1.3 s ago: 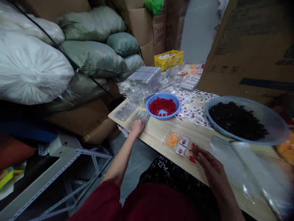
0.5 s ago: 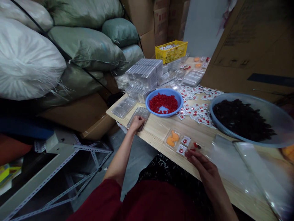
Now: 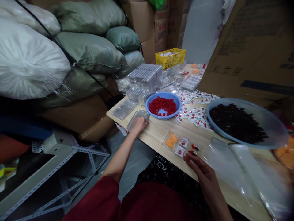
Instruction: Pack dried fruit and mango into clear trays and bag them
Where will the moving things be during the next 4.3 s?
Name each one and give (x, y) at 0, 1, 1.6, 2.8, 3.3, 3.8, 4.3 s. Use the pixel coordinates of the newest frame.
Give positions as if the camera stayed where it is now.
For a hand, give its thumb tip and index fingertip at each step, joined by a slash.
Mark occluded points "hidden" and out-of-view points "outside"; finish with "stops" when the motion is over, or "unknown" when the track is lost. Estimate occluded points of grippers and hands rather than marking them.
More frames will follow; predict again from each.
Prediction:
clear tray with fruit and sachets: (181, 147) (181, 147) (182, 146) (174, 139) (173, 139) (192, 155) (195, 160)
clear plastic lid: (139, 120) (187, 149) (183, 145) (175, 140) (175, 139) (195, 155) (198, 160)
left hand: (145, 123)/(145, 123) (172, 147)/(173, 142) (174, 132)/(171, 127) (168, 143)/(168, 138) (167, 142)/(168, 138) (187, 156)/(184, 150) (191, 160)/(186, 152)
right hand: (191, 162)/(188, 155) (211, 160)/(205, 161) (197, 157)/(203, 150) (216, 169)/(218, 167) (223, 175)/(220, 178) (226, 168)/(224, 175) (222, 167)/(219, 169)

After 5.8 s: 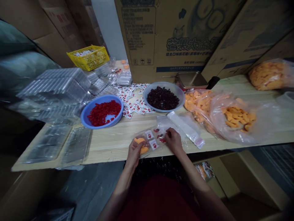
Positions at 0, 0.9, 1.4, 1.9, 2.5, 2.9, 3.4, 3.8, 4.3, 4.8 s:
clear tray with fruit and sachets: (150, 140) (147, 137) (156, 145) (155, 145) (154, 142) (157, 142) (158, 142) (158, 142) (160, 142) (159, 140)
clear plastic lid: (150, 140) (147, 137) (156, 145) (155, 145) (154, 142) (157, 142) (158, 142) (158, 142) (160, 142) (159, 140)
left hand: (145, 141)/(142, 137) (144, 141)/(140, 138) (153, 152)/(149, 147) (151, 152)/(147, 147) (152, 150)/(148, 146) (155, 150)/(152, 144) (154, 145)/(151, 141) (154, 146)/(150, 142) (155, 145)/(151, 142) (156, 146)/(153, 142)
right hand: (168, 135)/(166, 134) (167, 136)/(166, 136) (166, 134)/(165, 132) (164, 128)/(162, 127) (165, 126)/(164, 128) (161, 123)/(164, 124) (167, 125)/(170, 126) (166, 138)/(168, 137) (168, 132)/(167, 131) (164, 145)/(163, 147)

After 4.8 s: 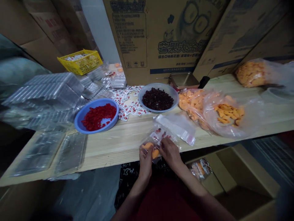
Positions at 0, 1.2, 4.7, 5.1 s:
clear tray with fruit and sachets: (156, 141) (163, 135) hidden hidden
clear plastic lid: (156, 141) (163, 135) hidden hidden
clear compartment tray: (40, 152) (40, 152) (43, 150) outside
left hand: (153, 146)/(151, 143) (144, 145)/(143, 143) (49, 154)/(50, 152) outside
right hand: (161, 145)/(160, 147) (157, 158)/(151, 150) (149, 184)/(143, 185) (135, 154)/(133, 154)

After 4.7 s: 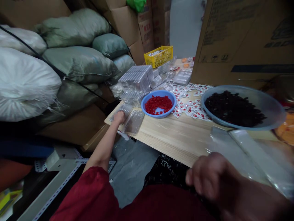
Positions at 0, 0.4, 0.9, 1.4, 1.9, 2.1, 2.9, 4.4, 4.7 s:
clear compartment tray: (122, 112) (112, 96) (175, 146) (184, 142) stops
dark dried fruit piece: hidden hidden hidden hidden hidden (232, 114) hidden (199, 137) (199, 137)
left hand: (124, 116)/(124, 115) (107, 104)/(110, 102) (183, 138)/(179, 140) (161, 110)/(162, 109) (161, 109)/(160, 109) (163, 102)/(162, 102) (162, 107)/(160, 106) (174, 109)/(175, 109) (160, 109)/(158, 107)
right hand: (225, 200)/(211, 193) (187, 152)/(184, 151) (183, 168)/(174, 152) (190, 148)/(186, 138) (233, 117)/(230, 114) (232, 116)/(231, 114) (201, 137)/(197, 140) (206, 140)/(203, 141) (194, 136)/(194, 138)

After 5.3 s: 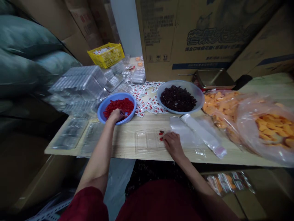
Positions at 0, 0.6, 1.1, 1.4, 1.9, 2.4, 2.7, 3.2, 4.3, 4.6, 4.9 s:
red dried fruit piece: (123, 114) (145, 125) (163, 147) stops
small white and red sachet: hidden hidden hidden hidden hidden (142, 111) (144, 122) (151, 133) stops
small white and red sachet: hidden hidden hidden hidden hidden hidden hidden (155, 112) (150, 145) (153, 145) (153, 145)
left hand: (125, 116)/(124, 115) (145, 126)/(144, 123) (160, 147)/(166, 145) (163, 147)/(166, 146) (112, 111)/(113, 111) (144, 114)/(145, 112) (145, 122)/(146, 122) (148, 131)/(149, 132) (151, 139)/(151, 140) (152, 140)/(153, 137) (147, 140)/(145, 134)
right hand: (165, 139)/(163, 141) (172, 146)/(169, 144) (170, 150)/(167, 148) (168, 149)/(165, 148) (195, 146)/(194, 146) (164, 124)/(162, 123) (157, 113)/(153, 113) (155, 116)/(153, 116) (158, 142)/(153, 139) (179, 142)/(174, 136) (289, 135)/(286, 133)

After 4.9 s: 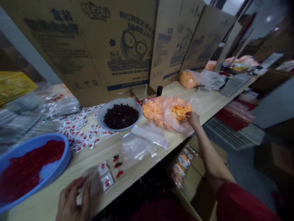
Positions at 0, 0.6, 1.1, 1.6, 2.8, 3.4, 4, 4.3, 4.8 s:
dried mango slice: hidden (159, 129) (87, 185) (89, 182) (86, 185) stops
dried mango slice: hidden (161, 132) (93, 183) (97, 175) (90, 194) (92, 188) (88, 198) (85, 204) (85, 204)
left hand: (90, 186)/(87, 179) (101, 174)/(103, 167) (80, 185)/(82, 184) (85, 181)/(85, 179) (85, 199)/(89, 190) (87, 190)/(87, 184) (89, 192)/(88, 175) (84, 191)/(77, 177) outside
right hand: (186, 116)/(185, 115) (163, 133)/(162, 130) (93, 181)/(95, 178) (101, 172)/(102, 168) (96, 190)/(80, 194) (95, 188)/(91, 183) (92, 177)/(88, 175) (103, 171)/(96, 169) (116, 176)/(114, 168)

